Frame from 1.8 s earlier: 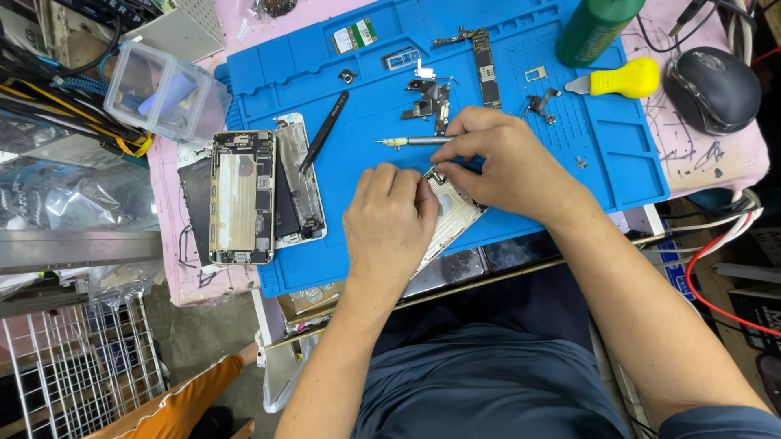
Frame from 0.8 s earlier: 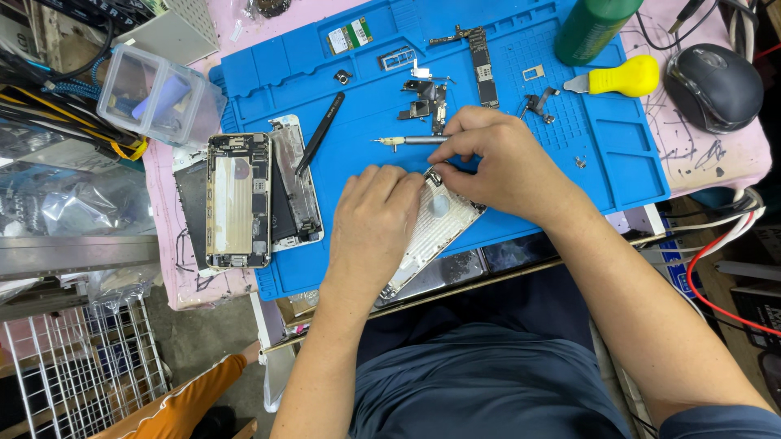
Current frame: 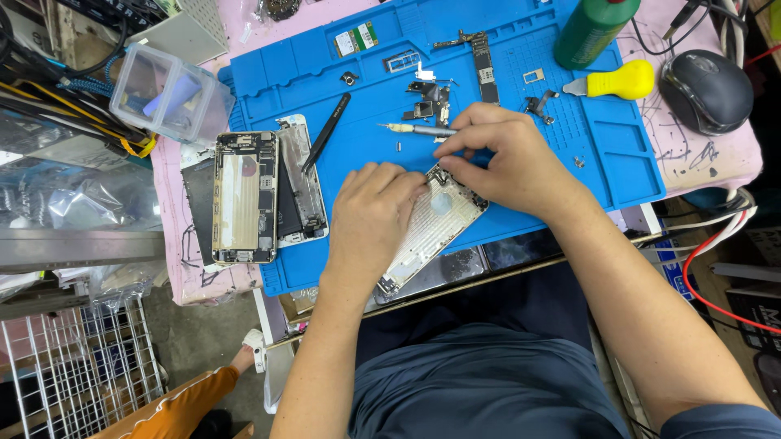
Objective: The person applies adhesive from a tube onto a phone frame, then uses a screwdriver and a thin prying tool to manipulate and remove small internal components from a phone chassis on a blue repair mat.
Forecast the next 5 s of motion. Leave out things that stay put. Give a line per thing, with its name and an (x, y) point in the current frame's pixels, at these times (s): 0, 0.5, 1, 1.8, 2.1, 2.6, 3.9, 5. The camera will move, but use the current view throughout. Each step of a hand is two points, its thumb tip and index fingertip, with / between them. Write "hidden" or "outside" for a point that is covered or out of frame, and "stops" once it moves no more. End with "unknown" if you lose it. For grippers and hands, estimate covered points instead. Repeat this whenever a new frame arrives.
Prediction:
silver precision screwdriver with red cap: (437, 130) (436, 136) (434, 142) (430, 142) (431, 136) (421, 145) (425, 143) (447, 108)
left hand: (424, 187)/(425, 179) (423, 189)/(421, 181) (417, 197)/(423, 181) (426, 202)/(427, 179) (448, 226)/(413, 178) (438, 267)/(414, 188) (444, 247)/(415, 187) (427, 179)/(419, 183)
right hand: (442, 167)/(438, 152) (440, 172)/(436, 156) (439, 175)/(442, 164) (435, 176)/(443, 168) (437, 174)/(444, 164) (433, 173)/(442, 164) (435, 177)/(447, 165) (450, 155)/(455, 141)

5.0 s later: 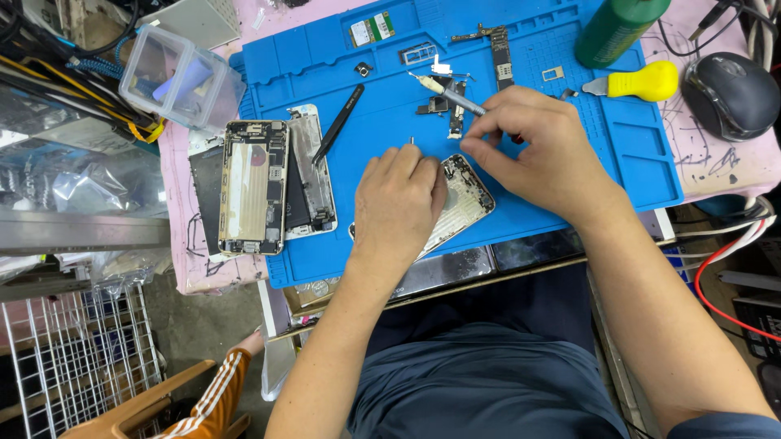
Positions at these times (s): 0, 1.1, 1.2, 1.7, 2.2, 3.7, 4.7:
silver precision screwdriver with red cap: (464, 102) (491, 216) (491, 216) (489, 212) (491, 211) (502, 221) (513, 206)
empty silver phone chassis: (439, 216) (433, 214) (433, 213) (431, 215) (433, 215) (433, 217) (423, 222)
left hand: (440, 174)/(432, 177) (430, 178)/(429, 168) (428, 178)/(429, 168) (429, 180)/(429, 170) (429, 181)/(430, 173) (429, 208)/(436, 196) (434, 195)/(438, 184)
right hand: (465, 151)/(471, 136) (492, 225)/(492, 215) (491, 222)/(491, 213) (487, 219)/(487, 210) (486, 215)/(487, 207) (513, 227)/(508, 218) (517, 214)/(539, 197)

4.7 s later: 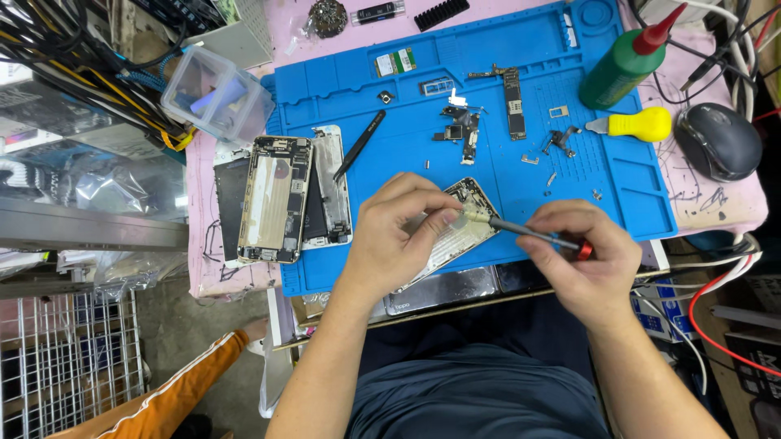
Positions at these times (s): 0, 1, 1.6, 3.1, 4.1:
silver precision screwdriver with red cap: (522, 230) (516, 228) (512, 229) stops
empty silver phone chassis: (439, 239) (452, 227) stops
left hand: (452, 215)/(455, 205) (438, 202)/(433, 203) (443, 195)/(434, 196) stops
right hand: (526, 238)/(547, 224) (504, 225)/(525, 228) (496, 227)/(519, 230) stops

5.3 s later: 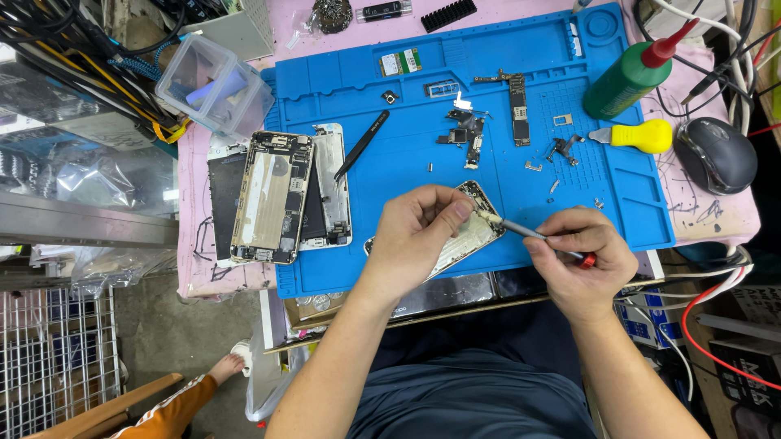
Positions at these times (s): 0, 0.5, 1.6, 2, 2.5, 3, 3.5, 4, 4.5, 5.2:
silver precision screwdriver with red cap: (533, 235) (528, 233) (510, 235) (508, 235) (508, 234) (507, 234) (503, 233) stops
left hand: (467, 205)/(473, 204) (469, 207)/(470, 206) (448, 202)/(439, 203) (450, 202)/(440, 207) (450, 201)/(441, 206) (449, 202)/(441, 205) (442, 208)/(440, 203) (472, 271)/(442, 189) stops
right hand: (529, 238)/(560, 244) (523, 238)/(551, 235) (500, 233)/(521, 240) (498, 232)/(518, 241) (496, 232)/(515, 240) stops

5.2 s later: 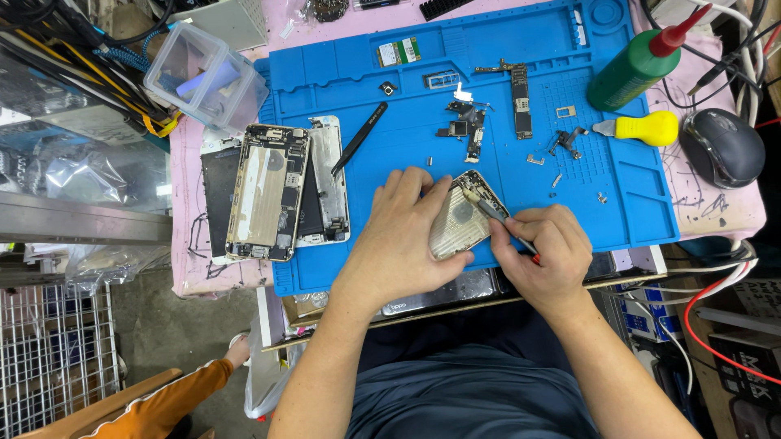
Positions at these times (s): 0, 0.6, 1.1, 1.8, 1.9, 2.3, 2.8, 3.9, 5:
silver precision screwdriver with red cap: (504, 222) (505, 218) (510, 218) (522, 229) (523, 232) (521, 247) (525, 229) (514, 222) (518, 221)
empty silver phone chassis: (444, 227) (445, 226) (446, 225) (448, 234) (448, 234) (448, 234) (446, 227) (455, 205) (453, 198)
left hand: (467, 265)/(446, 181) (467, 260)/(444, 180) (470, 261)/(445, 179) (459, 215)/(466, 195) (465, 219)/(465, 203) (431, 208)/(437, 187) (464, 249)/(442, 191) (477, 248)/(454, 185) (478, 251)/(455, 185)
right hand: (493, 221)/(516, 230) (500, 221)/(520, 222) (509, 214)/(527, 229) (529, 231)/(546, 229) (527, 235)/(545, 231) (520, 248)/(537, 243) (521, 232)/(536, 230) (519, 231)/(529, 235) (514, 221)/(527, 221)

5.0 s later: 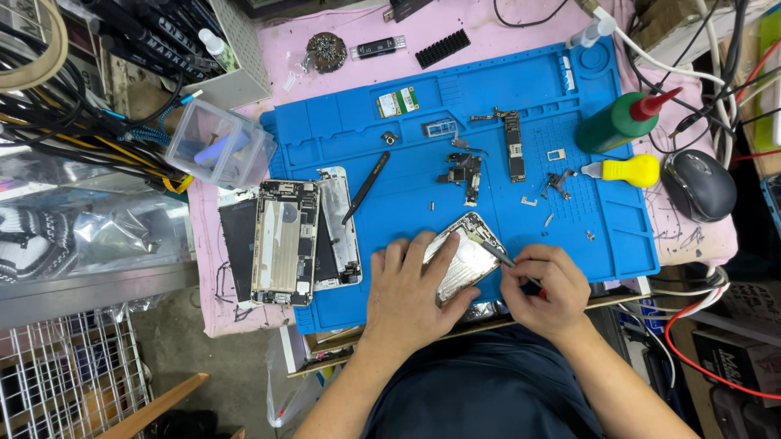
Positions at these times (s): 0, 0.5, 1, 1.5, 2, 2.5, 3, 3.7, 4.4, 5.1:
silver precision screwdriver with red cap: (510, 263) (519, 266) (539, 252) (538, 261) (537, 263) (531, 267) (528, 271) (522, 274) (529, 280) (526, 283)
empty silver phone chassis: (451, 265) (453, 270) (458, 280) (465, 288) (470, 296) (502, 316) stops
left hand: (475, 294)/(453, 236) (476, 296)/(452, 237) (478, 300)/(452, 242) (473, 304)/(457, 258) (470, 309)/(466, 270) (486, 278)/(493, 261) (468, 260)/(463, 251) (469, 264)/(464, 260) (458, 272)/(462, 266) (473, 282)/(470, 275)
right hand: (507, 262)/(518, 266) (513, 264)/(528, 267) (550, 257)/(562, 253) (554, 259)/(562, 255) (551, 261)/(558, 255) (544, 263)/(551, 257) (541, 268)/(548, 260) (533, 274)/(539, 261) (530, 289)/(546, 269) (528, 293)/(541, 271)

